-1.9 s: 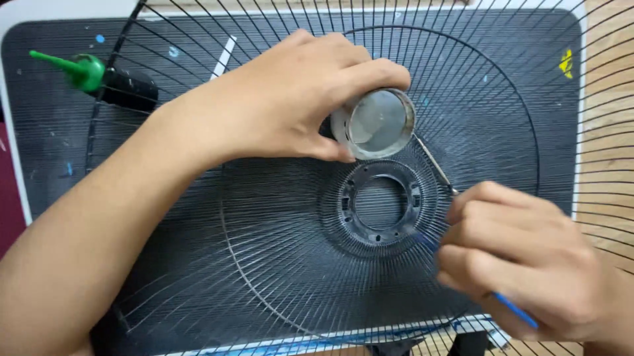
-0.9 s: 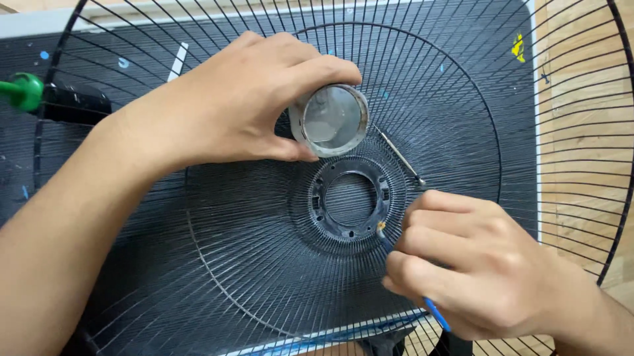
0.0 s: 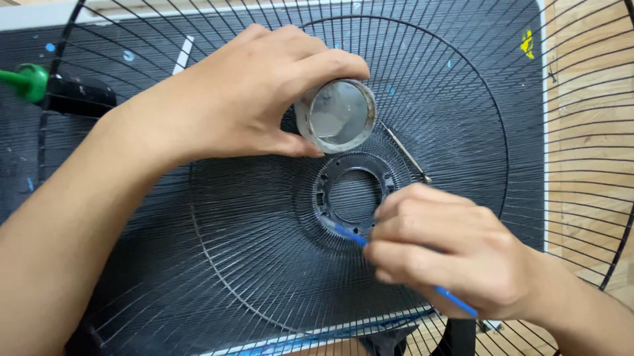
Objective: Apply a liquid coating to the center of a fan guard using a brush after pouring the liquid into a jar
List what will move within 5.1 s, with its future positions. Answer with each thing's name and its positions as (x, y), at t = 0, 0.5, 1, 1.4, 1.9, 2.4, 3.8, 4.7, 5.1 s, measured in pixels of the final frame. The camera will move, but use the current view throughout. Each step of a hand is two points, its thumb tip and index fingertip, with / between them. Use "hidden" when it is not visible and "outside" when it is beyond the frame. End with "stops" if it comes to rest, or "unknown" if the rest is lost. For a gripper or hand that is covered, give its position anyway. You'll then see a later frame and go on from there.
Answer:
small clear glass jar: (337, 116) (335, 116) (342, 136) (341, 131) (335, 118) (336, 115) stops
blue-handled paintbrush: (401, 265) (392, 240) (496, 205) (471, 197) (397, 232) (415, 231) (420, 210) (462, 196) (452, 220)
left hand: (308, 162)/(358, 82) (310, 158)/(354, 82) (314, 151)/(370, 100) (318, 151)/(366, 96) (311, 158)/(356, 79) (310, 159)/(349, 77) (310, 158)/(354, 71) stops
right hand: (382, 276)/(371, 260) (385, 250)/(373, 236) (496, 230)/(456, 208) (447, 190)/(421, 181) (385, 244)/(374, 232) (396, 235)/(385, 224) (412, 212)/(406, 203) (441, 193)/(449, 205) (430, 213)/(436, 218)

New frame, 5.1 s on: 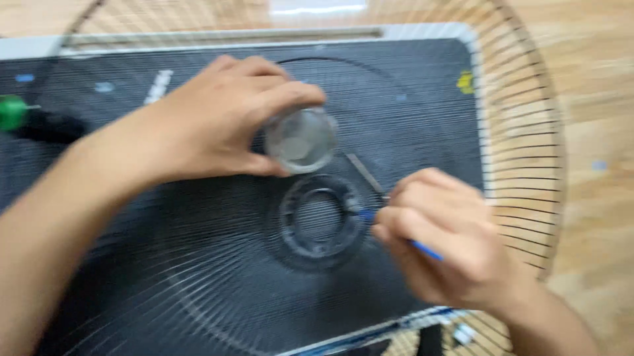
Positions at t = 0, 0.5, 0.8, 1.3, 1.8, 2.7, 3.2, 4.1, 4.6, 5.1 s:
small clear glass jar: (301, 139) (303, 135) (303, 137) (302, 135) (302, 138) (305, 138) (311, 163) (302, 139) stops
blue-handled paintbrush: (395, 231) (386, 241) (396, 247) (386, 250) (372, 273) (385, 258) (380, 205) (368, 270) stops
left hand: (277, 178)/(316, 100) (279, 180)/(315, 102) (281, 180)/(322, 100) (277, 178)/(318, 99) (279, 178)/(316, 102) (280, 179)/(318, 102) (281, 173)/(336, 136) (280, 176)/(314, 109) stops
right hand: (376, 225)/(384, 230) (366, 240)/(377, 252) (370, 246)/(378, 248) (369, 246)/(378, 249) (358, 264)/(369, 271) (362, 257)/(373, 261) (377, 201)/(365, 192) (350, 275)/(350, 272) (348, 274)/(345, 271) (350, 276)/(352, 276)

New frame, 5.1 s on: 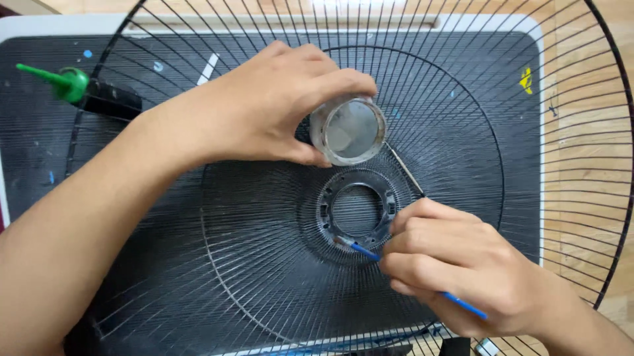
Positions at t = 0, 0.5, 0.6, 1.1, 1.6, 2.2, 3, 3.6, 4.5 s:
blue-handled paintbrush: (410, 278) (421, 282) (419, 279) (394, 268) (407, 269) (407, 252) (430, 281) (416, 281) (430, 286)
right hand: (394, 279)/(394, 278) (397, 282)/(407, 286) (394, 278)/(394, 278) (387, 273)/(371, 262) (395, 273)/(392, 272) (396, 259)/(389, 253) (411, 283)/(415, 279) (393, 282)/(392, 280) (403, 287)/(408, 279)

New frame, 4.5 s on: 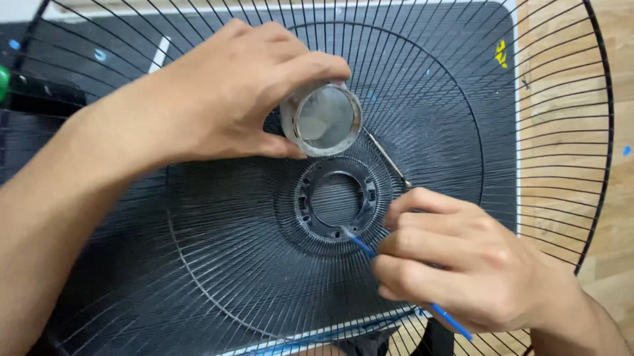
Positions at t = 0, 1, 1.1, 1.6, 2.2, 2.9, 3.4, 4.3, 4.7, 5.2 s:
small clear glass jar: (322, 119) (332, 147) (328, 145) (326, 124) stops
blue-handled paintbrush: (407, 284) (405, 203) (453, 204) (501, 230) (417, 253) (405, 282) (416, 261) (396, 293) (400, 292) (408, 286)
left hand: (293, 165)/(339, 78) (302, 158)/(364, 114) (295, 159)/(360, 108) (298, 169)/(346, 87) (295, 164)/(341, 86) stops
right hand: (380, 288)/(385, 276) (396, 202)/(384, 187) (424, 199)/(407, 189) (492, 213)/(464, 225) (388, 247)/(401, 251) (379, 270)/(398, 269) (384, 263)/(396, 263) (373, 300)/(383, 288) (375, 300)/(386, 290) (382, 290)/(392, 272)

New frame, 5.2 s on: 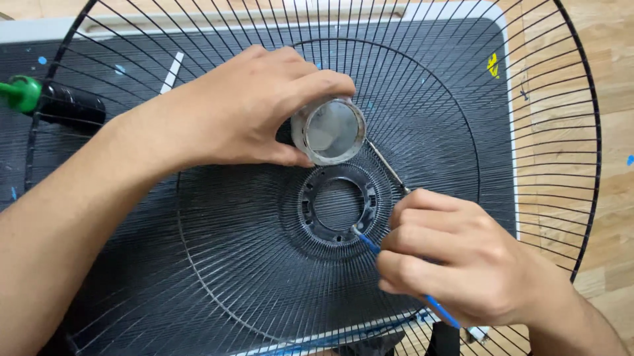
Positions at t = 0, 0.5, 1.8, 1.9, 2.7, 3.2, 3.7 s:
blue-handled paintbrush: (406, 278) (423, 250) (421, 240) (411, 269) (406, 278) (371, 283) (373, 284)
right hand: (382, 281)/(391, 266) (405, 269)/(409, 258) (393, 239)/(412, 241) (385, 256)/(403, 256) (376, 285)/(388, 274) (354, 291)/(359, 276) (355, 293)/(351, 280)

